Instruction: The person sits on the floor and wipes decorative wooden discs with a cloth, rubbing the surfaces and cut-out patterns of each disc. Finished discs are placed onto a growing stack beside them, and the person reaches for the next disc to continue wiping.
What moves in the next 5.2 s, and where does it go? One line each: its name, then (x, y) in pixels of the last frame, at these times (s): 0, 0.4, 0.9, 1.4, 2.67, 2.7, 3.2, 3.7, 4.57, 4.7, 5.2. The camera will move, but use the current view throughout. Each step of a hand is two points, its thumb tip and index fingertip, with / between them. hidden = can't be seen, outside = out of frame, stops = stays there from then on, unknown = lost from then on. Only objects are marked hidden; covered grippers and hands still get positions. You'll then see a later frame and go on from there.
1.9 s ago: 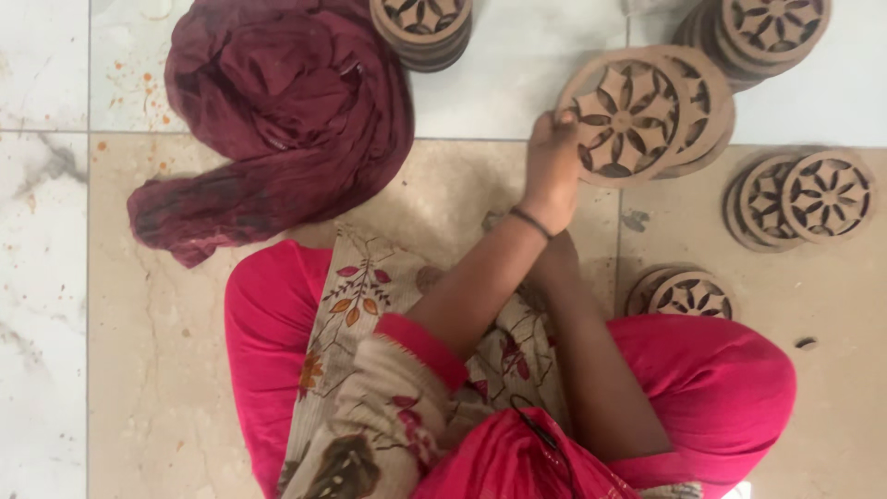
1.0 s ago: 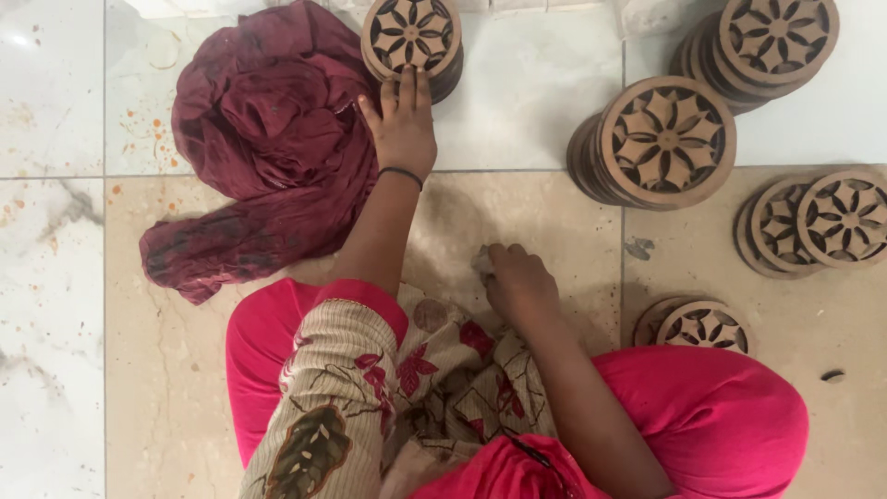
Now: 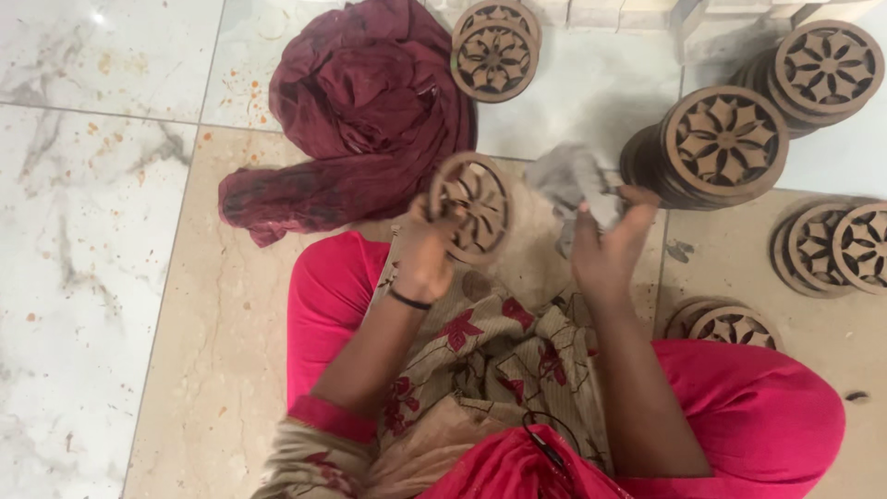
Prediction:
round wooden disc with flower cut-outs: (470, 208) (553, 240) (551, 230) (557, 245) (529, 205) (524, 201) (553, 242) (538, 244) (544, 208) (532, 185) (722, 142)
small grey wiping cloth: (572, 187) (560, 216) (594, 235) (598, 251) (559, 236) (564, 231) (585, 250) (572, 262) (581, 254) (549, 252) (493, 260)
left hand: (459, 213)/(448, 197) (540, 247)/(538, 227) (559, 251)/(553, 241) (560, 262)/(556, 255) (515, 216)/(525, 205) (506, 212)/(516, 199) (561, 269)/(574, 244) (552, 264)/(566, 247) (516, 233)/(516, 223) (495, 218)/(494, 207) (651, 166)/(647, 155)
right hand: (583, 211)/(618, 191) (545, 266)/(547, 237) (581, 252)/(594, 231) (574, 264)/(583, 232) (557, 280)/(540, 251) (563, 280)/(541, 253) (584, 253)/(582, 225) (570, 274)/(572, 234) (573, 251)/(574, 228) (543, 272)/(556, 246) (496, 272)/(508, 263)

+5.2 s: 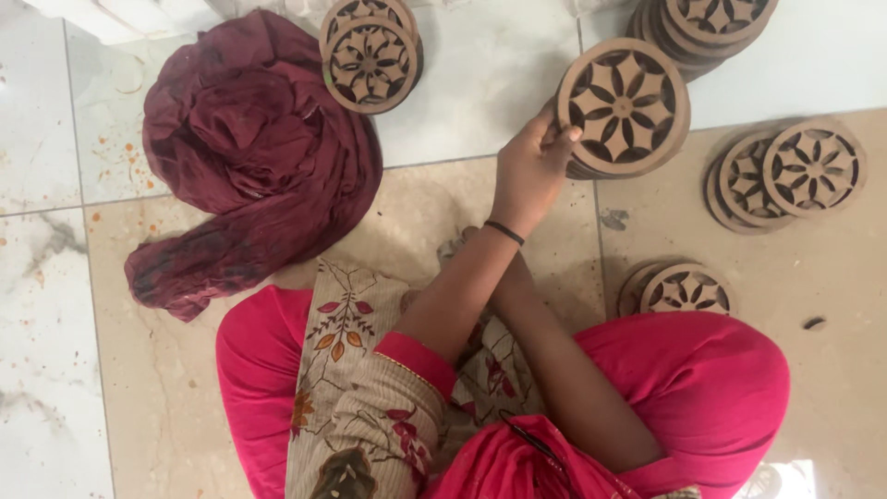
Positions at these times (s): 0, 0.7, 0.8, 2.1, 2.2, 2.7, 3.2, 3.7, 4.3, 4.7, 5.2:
round wooden disc with flower cut-outs: (370, 64) (366, 67) (358, 73) (455, 214) (436, 208) (443, 205) (475, 245) (466, 235) (452, 212) (491, 219) (494, 229)
small grey wiping cloth: (452, 251) (450, 258) (460, 241) (532, 207) (556, 195) (523, 231) (531, 217) (551, 211) (516, 243) (542, 198) (516, 222)
left hand: (579, 124)/(574, 111) (372, 123)/(372, 100) (373, 117)/(369, 96) (484, 229)/(475, 195) (468, 219)/(459, 188) (450, 199)/(454, 186) (517, 241)/(521, 214) (513, 233)/(512, 214) (446, 207)/(492, 203) (512, 246)/(516, 211) (519, 251)/(521, 225)
right hand: (457, 263)/(468, 250) (454, 278)/(464, 241) (467, 259)/(478, 211) (550, 221)/(529, 205) (565, 208)/(550, 187) (542, 250)/(514, 236) (541, 241)/(532, 215) (546, 218)/(545, 189) (512, 239)/(516, 229) (528, 224)/(531, 190) (510, 231)/(500, 232)

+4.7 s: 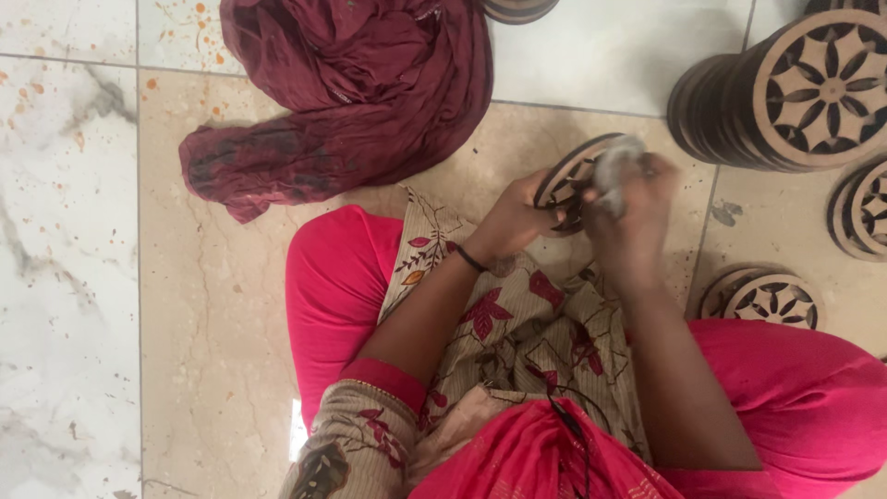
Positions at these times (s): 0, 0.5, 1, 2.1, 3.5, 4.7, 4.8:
round wooden disc with flower cut-outs: (582, 182) (585, 193) (582, 195) (575, 185) (563, 197) (565, 149) (554, 132)
small grey wiping cloth: (617, 169) (594, 190) (594, 191) (637, 196) (599, 197) (570, 186) (563, 194)
left hand: (562, 213)/(575, 177) (569, 219)/(577, 193) (570, 223)/(582, 200) (568, 205)/(572, 179) (554, 204)/(560, 192) (503, 152)/(510, 131) (480, 133)/(489, 116)
right hand: (592, 194)/(608, 158) (581, 198)/(578, 197) (571, 198)/(579, 199) (626, 189)/(640, 163) (603, 211)/(599, 196) (571, 224)/(557, 198) (572, 217)/(561, 188)

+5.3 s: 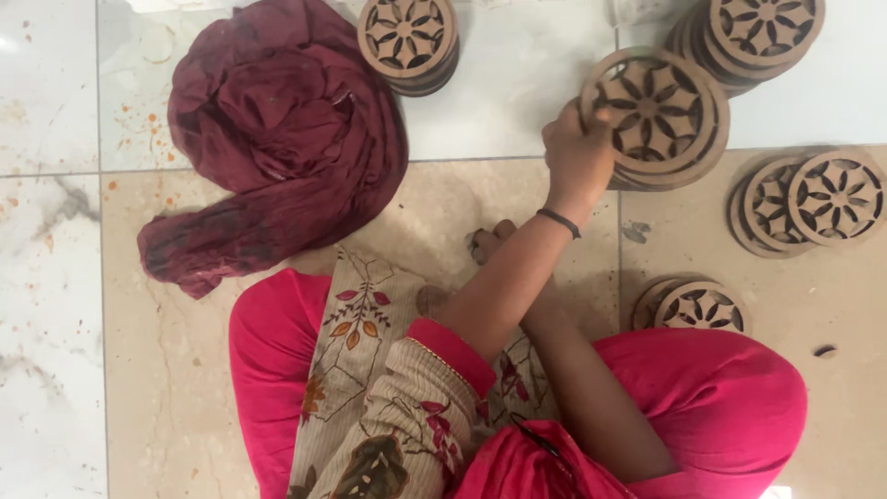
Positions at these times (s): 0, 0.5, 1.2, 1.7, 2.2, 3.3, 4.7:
round wooden disc with flower cut-outs: (646, 109) (664, 110) stops
round wooden disc with flower cut-outs: (405, 29) (405, 29) (435, 96) (464, 242) (490, 222) (494, 257) (500, 201)
small grey wiping cloth: (477, 247) (465, 264) (485, 229) (518, 203) (517, 231) (532, 212) (575, 213)
left hand: (605, 105)/(600, 101) (431, 104)/(430, 82) (429, 109)/(405, 102) (475, 228)/(474, 221) (486, 212)/(493, 208) (522, 238)/(523, 221) (514, 230)/(510, 201)
right hand: (482, 265)/(480, 237) (484, 283)/(470, 264) (491, 242)/(488, 214) (509, 213)/(526, 191) (503, 266)/(496, 236) (539, 254)/(519, 232) (582, 225)/(575, 187)

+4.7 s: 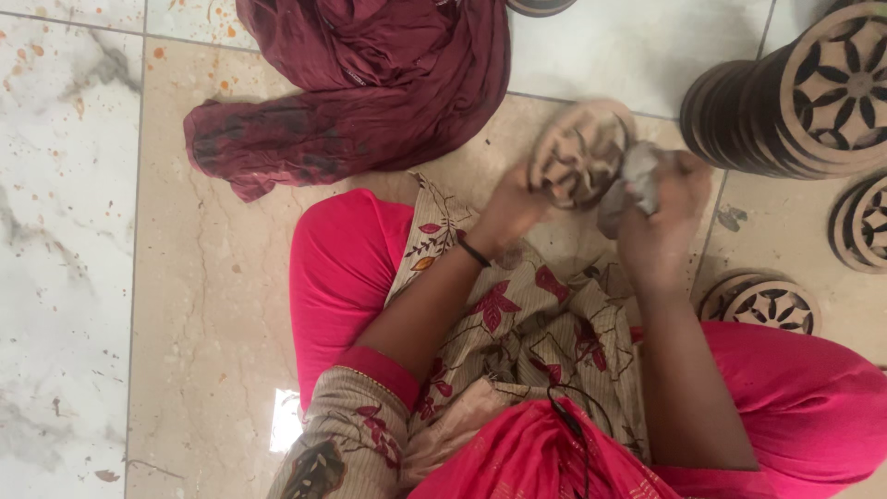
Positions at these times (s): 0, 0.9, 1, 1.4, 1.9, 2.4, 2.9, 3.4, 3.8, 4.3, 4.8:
round wooden disc with flower cut-outs: (582, 155) (590, 180) (596, 185) (592, 178) (596, 187) (595, 202) (591, 197) (577, 160) (564, 145) (579, 161) (543, 125)
small grey wiping cloth: (633, 184) (623, 169) (592, 183) (626, 176) (638, 185) (631, 189) (586, 190) (607, 187) (554, 206) (612, 187) (540, 216)
left hand: (560, 190)/(561, 158) (564, 215)/(578, 183) (569, 225)/(582, 197) (567, 212)/(579, 184) (556, 220)/(572, 188) (566, 233)/(585, 198) (562, 227)/(582, 190) (544, 203)/(548, 170) (538, 189)/(532, 155) (549, 194)/(547, 155) (487, 152)/(473, 115)
right hand: (637, 198)/(643, 157) (603, 192)/(601, 173) (582, 212)/(573, 188) (617, 188)/(624, 168) (646, 193)/(650, 163) (646, 183)/(658, 159) (577, 205)/(582, 178) (600, 200)/(613, 171) (559, 234)/(557, 206) (613, 199)/(621, 163) (541, 223)/(541, 200)

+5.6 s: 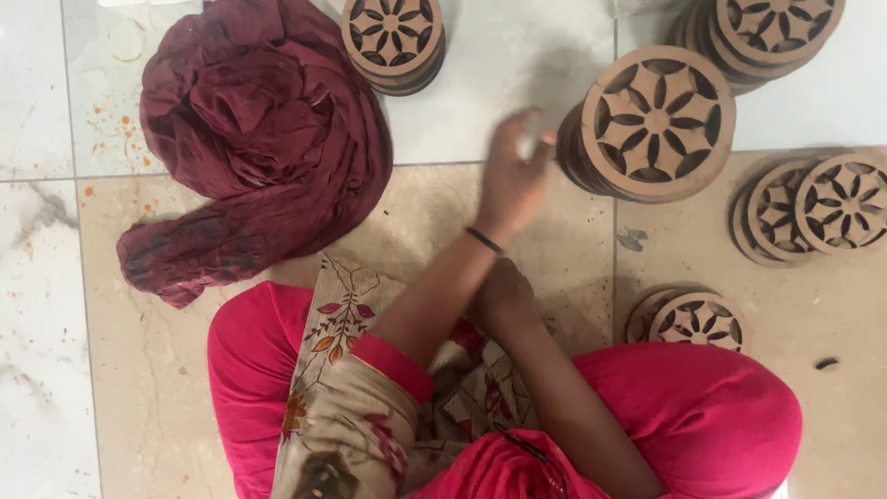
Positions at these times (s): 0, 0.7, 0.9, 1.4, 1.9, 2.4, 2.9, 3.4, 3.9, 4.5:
round wooden disc with flower cut-outs: (391, 25) (385, 60) (373, 56) (422, 219) (486, 239) (468, 241) (435, 219) (475, 227) (497, 229) (486, 220)
small grey wiping cloth: (483, 270) (470, 285) (474, 278) (513, 201) (527, 218) (527, 222) (521, 234) (542, 225) (568, 217) (562, 213)
left hand: (553, 134)/(533, 109) (380, 115)/(375, 87) (385, 106)/(373, 93) (415, 206)/(392, 200) (486, 201)/(489, 192) (487, 212)/(493, 206) (436, 195)/(445, 198) (498, 215)/(503, 202) (511, 224)/(517, 207) (496, 215)/(498, 193)
right hand: (462, 285)/(471, 273) (483, 299)/(474, 279) (483, 288)/(478, 268) (512, 211)/(516, 182) (527, 225)/(531, 202) (527, 261)/(503, 221) (544, 261)/(513, 231) (560, 255)/(530, 220) (561, 242)/(556, 200) (571, 239)/(552, 199)

